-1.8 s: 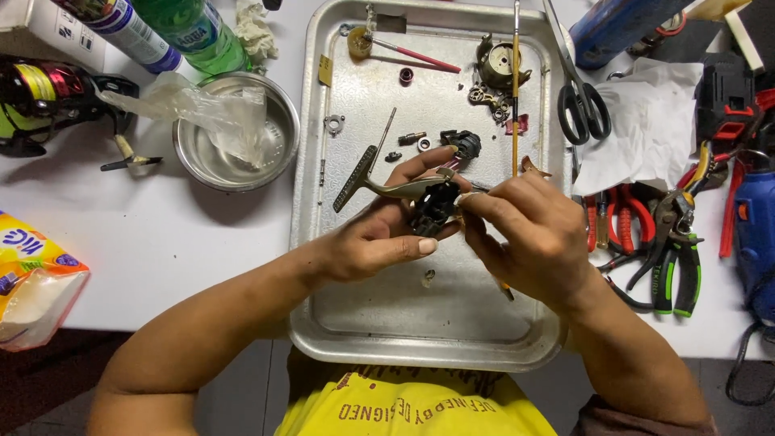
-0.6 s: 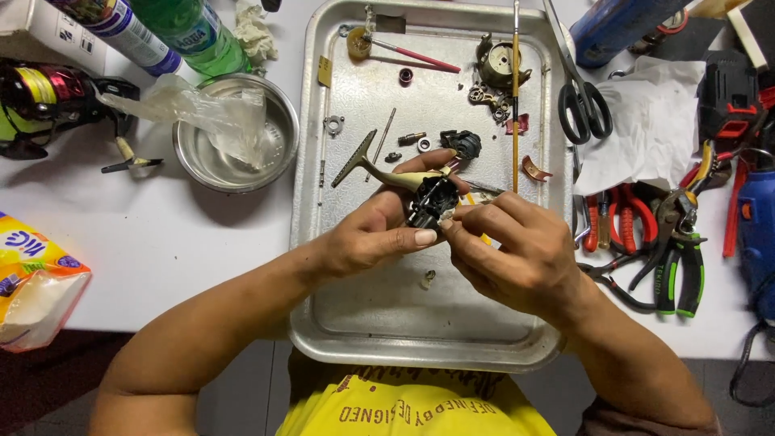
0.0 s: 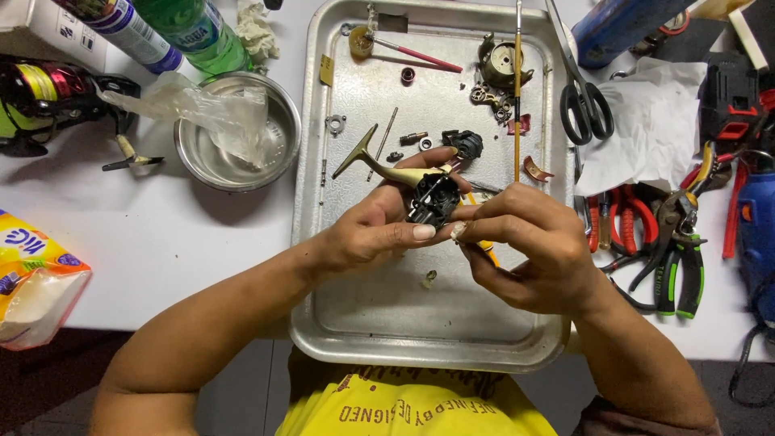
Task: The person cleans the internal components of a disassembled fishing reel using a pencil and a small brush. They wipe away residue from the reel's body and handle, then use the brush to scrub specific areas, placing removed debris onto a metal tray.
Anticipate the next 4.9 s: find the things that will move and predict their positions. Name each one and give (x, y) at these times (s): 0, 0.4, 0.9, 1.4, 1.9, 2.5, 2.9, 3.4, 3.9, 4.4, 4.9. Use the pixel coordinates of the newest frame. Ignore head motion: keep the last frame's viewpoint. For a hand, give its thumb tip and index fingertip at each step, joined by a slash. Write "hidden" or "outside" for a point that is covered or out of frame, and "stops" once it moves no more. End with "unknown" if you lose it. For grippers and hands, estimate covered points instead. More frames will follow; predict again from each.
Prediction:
gold and black fishing reel body: (427, 194) (429, 198) (430, 201) (432, 209) (436, 213) (427, 217) (426, 225) (429, 229) stops
soiled tissue wad: (458, 230) (450, 219) (458, 208) (465, 198) (464, 192) (464, 192) (463, 192) (463, 192) (463, 192) (468, 192) (472, 192)
left hand: (432, 235)/(452, 154) (433, 237)/(453, 158) (432, 246)/(460, 169) (434, 253)/(464, 174) (443, 257)/(464, 174) (450, 255)/(462, 173) (457, 262)/(466, 178) (448, 256)/(465, 175) stops
right hand: (459, 231)/(452, 235) (453, 221)/(450, 213) (458, 219)/(446, 213) (478, 209)/(471, 202) (470, 207)/(467, 200) (461, 206)/(459, 204) (456, 219)/(458, 218) (454, 215)/(461, 211) (460, 216)/(453, 213) (454, 212)/(454, 202) (451, 203)/(457, 200)

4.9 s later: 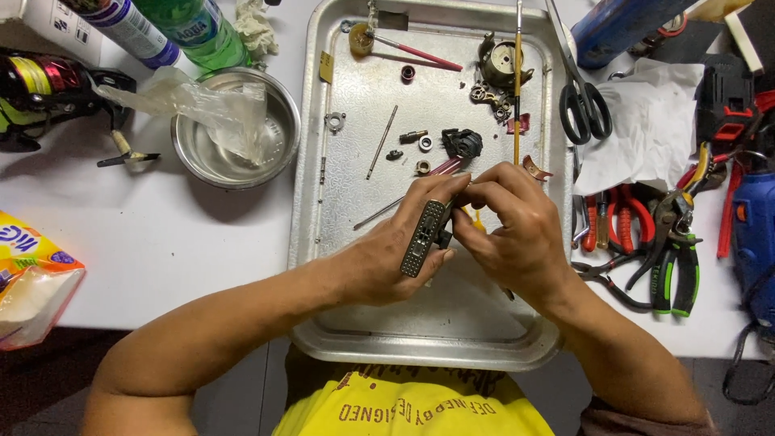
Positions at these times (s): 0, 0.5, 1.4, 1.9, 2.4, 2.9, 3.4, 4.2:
gold and black fishing reel body: (432, 230) (425, 193) (435, 217) (436, 220) (302, 83) (210, 38) (199, 29) (215, 32)
soiled tissue wad: (475, 191) (480, 191) (493, 178) (490, 182) (420, 164) (366, 31) (368, 4) (347, 17)
left hand: (449, 248)/(466, 172) (430, 235)/(444, 143) (408, 239)/(461, 158) (412, 240)/(463, 156) (276, 127)/outside (192, 86)/outside (185, 72)/outside (206, 73)/outside
right hand: (453, 202)/(459, 198) (486, 191)/(491, 187) (505, 177)/(513, 169) (499, 186)/(507, 174) (425, 172)/(429, 160) (368, 34)/(366, 16) (364, 6)/outside (372, 7)/outside

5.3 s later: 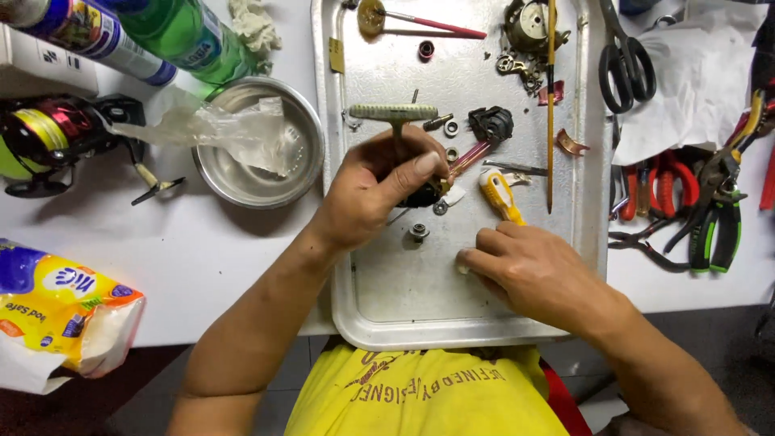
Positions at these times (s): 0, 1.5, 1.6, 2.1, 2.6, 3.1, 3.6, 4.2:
gold and black fishing reel body: (412, 170) (451, 167) (459, 159) (415, 158) (393, 142) (408, 152) (410, 155) (447, 140)
small white tissue scrap: (463, 266) (488, 178) (489, 169) hidden hidden hidden hidden hidden
metal tweezers: (517, 168) (517, 168) (517, 168) (517, 168) (517, 168) (506, 163) (515, 153) (561, 126)
left hand: (435, 159)/(446, 158) (487, 195)/(489, 177) (491, 183)/(491, 170) (437, 147)/(441, 174) (426, 146)/(425, 135) (441, 149)/(441, 144) (442, 154)/(444, 148) (477, 110)/(480, 123)
right hand: (475, 265)/(478, 267) (497, 184)/(502, 181) (504, 174)/(504, 174) (504, 202)/(496, 194) (593, 125)/(588, 113) (517, 163)/(518, 156) (516, 162)/(520, 158) (567, 134)/(575, 113)

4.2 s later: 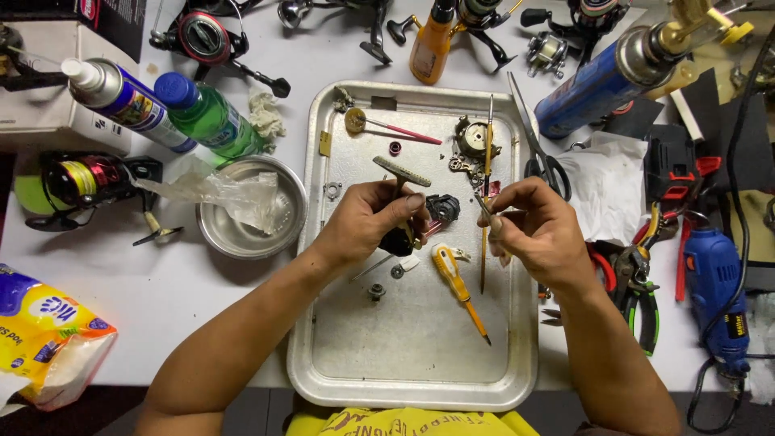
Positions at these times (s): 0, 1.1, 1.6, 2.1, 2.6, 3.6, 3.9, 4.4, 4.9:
gold and black fishing reel body: (400, 218) (424, 195) (430, 196) (421, 192) (423, 197) (418, 176) (424, 179) (426, 184) (429, 187)
small white tissue scrap: hidden hidden (462, 179) (457, 178) (458, 182) (440, 195) (444, 198) (446, 195) hidden
metal tweezers: (489, 216) (532, 157) (520, 166) (522, 159) (514, 169) (496, 182) (498, 184) (497, 180) (484, 183)
left hand: (421, 199)/(425, 208) (445, 169)/(450, 182) (460, 185)/(464, 183) (445, 172)/(453, 176) (451, 185)/(456, 183) (407, 140)/(439, 139) (412, 147)/(445, 145) (416, 149)/(443, 149) (430, 172)/(441, 141)
right hand: (495, 222)/(500, 207) (498, 181)/(488, 170) (473, 185)/(477, 176) (487, 177)/(484, 161) (471, 185)/(469, 174) (459, 204)/(465, 191) (460, 209)/(464, 191) (458, 204)/(466, 188) (453, 201)/(459, 186)

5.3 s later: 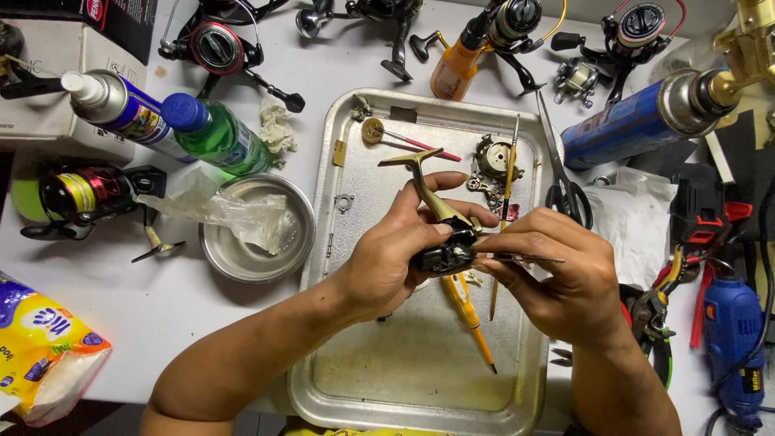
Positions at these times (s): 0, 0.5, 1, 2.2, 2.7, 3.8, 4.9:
gold and black fishing reel body: (448, 240) (448, 242) (447, 233) (439, 223) (439, 231) (436, 263) (440, 256)
small white tissue scrap: hidden hidden (462, 237) (458, 223) hidden hidden (436, 268)
metal tweezers: (518, 257) (512, 260) (507, 253) (495, 260) (505, 247) (472, 270) (486, 267)
left hand: (448, 227)/(465, 182) (453, 235)/(471, 185) (450, 231)/(460, 175) (436, 219)/(443, 163) (437, 224)/(446, 157) (449, 209)/(446, 157) (447, 209)/(459, 156)
right hand: (475, 264)/(478, 246) (472, 264)/(475, 243) (466, 248)/(477, 235) (459, 246)/(471, 235) (461, 249)/(466, 232) (446, 288)/(438, 276) (455, 279)/(453, 262)

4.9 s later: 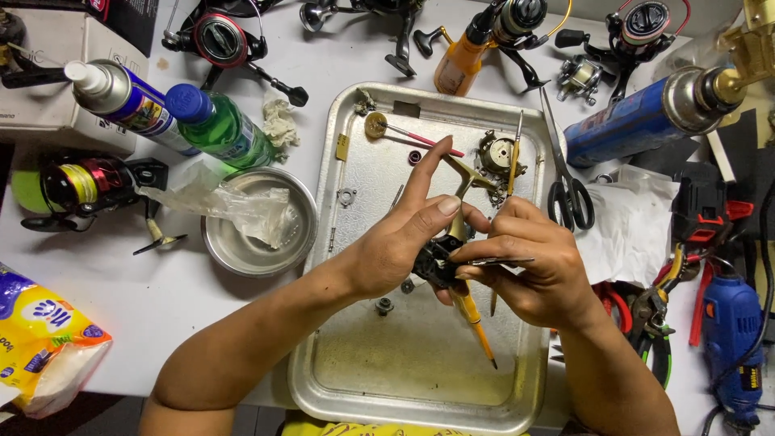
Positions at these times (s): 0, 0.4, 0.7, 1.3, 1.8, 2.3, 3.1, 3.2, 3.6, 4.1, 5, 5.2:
gold and black fishing reel body: (444, 251) (446, 227) (449, 224) (432, 211) (437, 231) (443, 215) (446, 221) (442, 219) (441, 214) (439, 234) (450, 240) (452, 235)
small white tissue scrap: (441, 263) hidden hidden hidden hidden (456, 229) (468, 230) (472, 236) (479, 240) (474, 247) hidden hidden
metal tweezers: (490, 262) (502, 249) (504, 253) (501, 236) (511, 219) (512, 248) (531, 245) (540, 249) (551, 239) (540, 261) (510, 301) (496, 311)
left hand: (453, 203)/(464, 151) (442, 212)/(402, 119) (439, 215)/(385, 120) (451, 229)/(402, 145) (447, 241)/(413, 165) (439, 227)/(406, 116) (444, 241)/(423, 130) (435, 229)/(431, 129) (445, 212)/(465, 184) (434, 190)/(468, 174) (454, 228)/(487, 195) (453, 230)/(482, 233)
right hand: (459, 273)/(458, 257) (460, 248)/(468, 230) (463, 245)/(472, 232) (463, 232)/(469, 226) (481, 220)/(471, 226) (469, 243)/(475, 236) (493, 244)/(489, 235) (499, 250)/(499, 238) (519, 246)/(510, 235) (495, 266)/(498, 248) (465, 289)/(459, 277) (456, 284)/(452, 269)

